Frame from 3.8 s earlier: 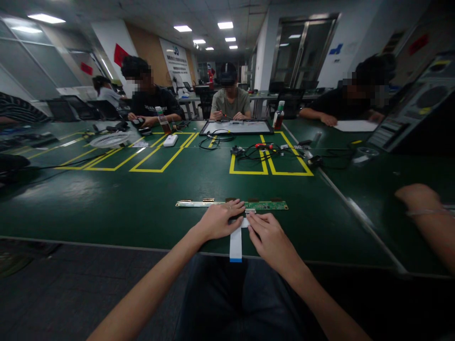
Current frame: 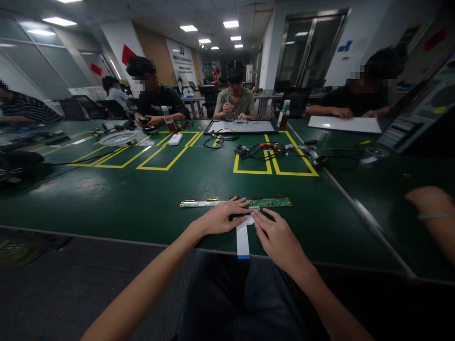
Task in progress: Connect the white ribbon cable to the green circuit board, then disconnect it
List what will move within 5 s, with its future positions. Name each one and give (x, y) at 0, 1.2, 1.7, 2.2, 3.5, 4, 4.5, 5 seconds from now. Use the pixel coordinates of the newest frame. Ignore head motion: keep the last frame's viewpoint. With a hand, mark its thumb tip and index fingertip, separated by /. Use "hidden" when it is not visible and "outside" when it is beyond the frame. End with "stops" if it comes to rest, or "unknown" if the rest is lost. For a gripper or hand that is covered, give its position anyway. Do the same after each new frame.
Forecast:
long green circuit board: (235, 203) (235, 203) (237, 204) (236, 203) (210, 199) (107, 214) (93, 216) (92, 216)
white ribbon cable with blue tip: (243, 229) (243, 229) (243, 229) (243, 230) (226, 218) (136, 204) (126, 203) (125, 204)
left hand: (245, 220)/(256, 211) (246, 224)/(259, 214) (245, 226)/(258, 215) (247, 226)/(258, 215) (228, 211)/(235, 200) (136, 201)/(137, 194) (123, 199)/(119, 191) (126, 201)/(113, 197)
right hand: (259, 225)/(250, 212) (286, 228)/(280, 221) stops

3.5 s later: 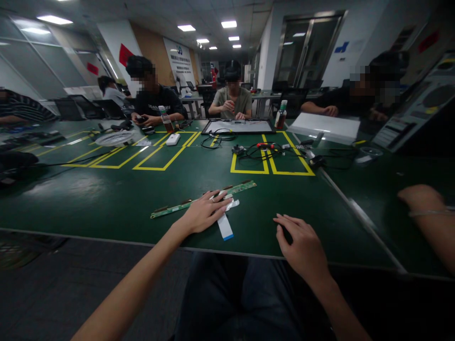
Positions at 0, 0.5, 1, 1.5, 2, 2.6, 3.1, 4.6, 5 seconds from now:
long green circuit board: (206, 199) (104, 215) (89, 217) stops
white ribbon cable with blue tip: (223, 218) (133, 205) (123, 204) (122, 204) (125, 205) (126, 206) (176, 208) (239, 224) (238, 224)
left hand: (225, 211)/(232, 200) (133, 201)/(134, 194) (120, 200)/(116, 191) (123, 201)/(110, 198) (123, 202)/(115, 196) (126, 207)/(125, 202) (181, 216)/(182, 202) (228, 228)/(241, 209) (140, 198)/(122, 192)

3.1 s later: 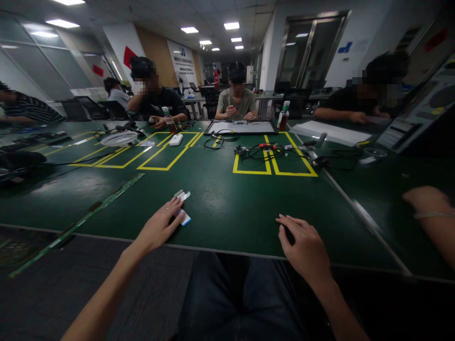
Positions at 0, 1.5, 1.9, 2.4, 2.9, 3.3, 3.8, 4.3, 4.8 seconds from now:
long green circuit board: (94, 213) (94, 213) (94, 213) (111, 204) (208, 188) (231, 196) (229, 199) (233, 199) (234, 199)
white ribbon cable with blue tip: (178, 207) (241, 224) stops
left hand: (184, 215)/(185, 202) (231, 228)/(243, 209) (143, 198)/(127, 191) (137, 199)/(131, 197) (216, 198)/(218, 189) (238, 204)/(242, 199) (238, 208)/(242, 203) (240, 215)/(248, 203) (240, 215)/(248, 203)
right hand: (283, 228)/(277, 220) (282, 229)/(277, 220) (283, 229)/(277, 221) (283, 229)/(277, 221) (283, 228)/(277, 221) (283, 228)/(276, 221) (251, 222)/(243, 213) stops

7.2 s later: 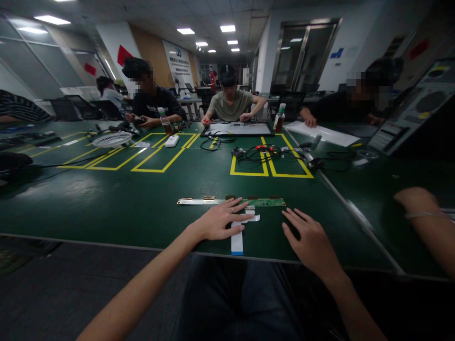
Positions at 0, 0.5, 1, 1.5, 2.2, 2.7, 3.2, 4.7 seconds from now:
long green circuit board: (231, 202) (193, 199) (89, 217) (79, 219) stops
white ribbon cable with blue tip: (238, 226) (209, 214) (118, 212) (111, 212) (112, 216) (114, 215) (172, 212) (241, 231)
left hand: (243, 230)/(256, 216) (211, 213)/(219, 200) (120, 208)/(123, 200) (114, 207)/(105, 195) (109, 211)/(106, 202) (127, 216)/(122, 208) (184, 232)/(183, 211) (110, 204)/(91, 202)

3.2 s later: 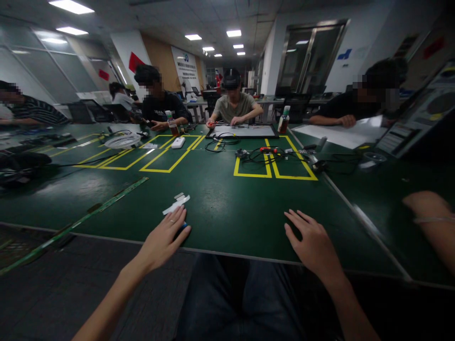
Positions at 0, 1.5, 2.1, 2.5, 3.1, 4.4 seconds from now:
long green circuit board: (92, 213) (92, 213) (98, 210) (144, 196) (238, 195) (242, 201)
white ribbon cable with blue tip: (178, 210) (244, 231) stops
left hand: (188, 229)/(188, 210) (121, 201)/(103, 198) (120, 207)/(113, 213) (160, 200)/(158, 193) (242, 208)/(245, 199) (246, 225)/(254, 205)
right hand: (288, 225)/(285, 213) (288, 225)/(284, 213) (288, 226)/(284, 213) (288, 226)/(284, 213) (288, 226)/(285, 213) (255, 224)/(252, 213)

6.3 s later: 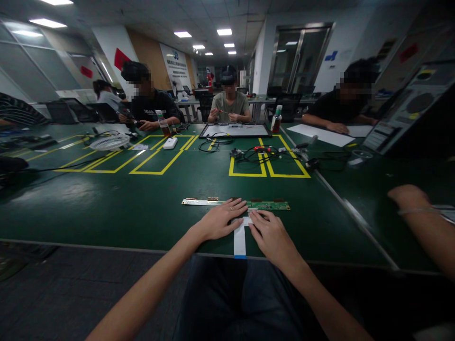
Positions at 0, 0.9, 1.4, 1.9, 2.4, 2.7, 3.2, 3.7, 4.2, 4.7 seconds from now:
left hand: (242, 222)/(251, 208) (245, 225)/(251, 208) (245, 224)/(251, 208) (245, 223)/(251, 208) (244, 223)/(252, 208) (243, 230)/(251, 208) (243, 228)/(252, 216) stops

